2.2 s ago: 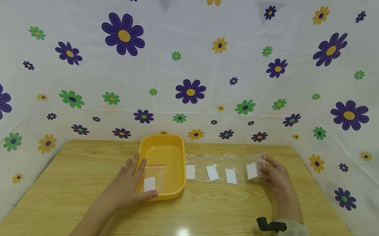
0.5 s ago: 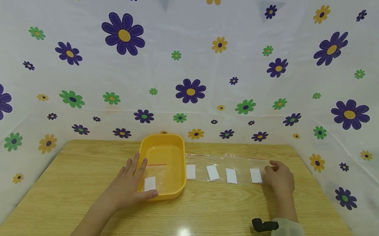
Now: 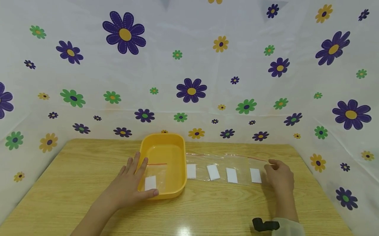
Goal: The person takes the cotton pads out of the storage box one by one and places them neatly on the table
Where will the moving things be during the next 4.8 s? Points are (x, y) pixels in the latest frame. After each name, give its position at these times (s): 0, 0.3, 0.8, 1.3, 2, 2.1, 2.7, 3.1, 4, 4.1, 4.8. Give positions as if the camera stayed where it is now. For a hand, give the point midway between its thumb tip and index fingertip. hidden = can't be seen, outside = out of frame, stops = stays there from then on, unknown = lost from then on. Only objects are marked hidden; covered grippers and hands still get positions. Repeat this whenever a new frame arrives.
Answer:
right hand: (258, 160) (253, 157) (241, 149) (219, 144) (195, 141) (192, 142) (180, 146) (174, 149) (160, 153) (160, 153) (154, 156)

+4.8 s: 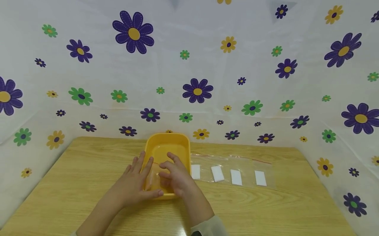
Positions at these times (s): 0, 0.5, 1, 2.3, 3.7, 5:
clear zip bag with white cotton pad: (158, 177) (158, 175) (164, 170) (185, 165) (227, 155) (248, 156)
right hand: (159, 156) (152, 160) (159, 155) (185, 147) (226, 146) (244, 146)

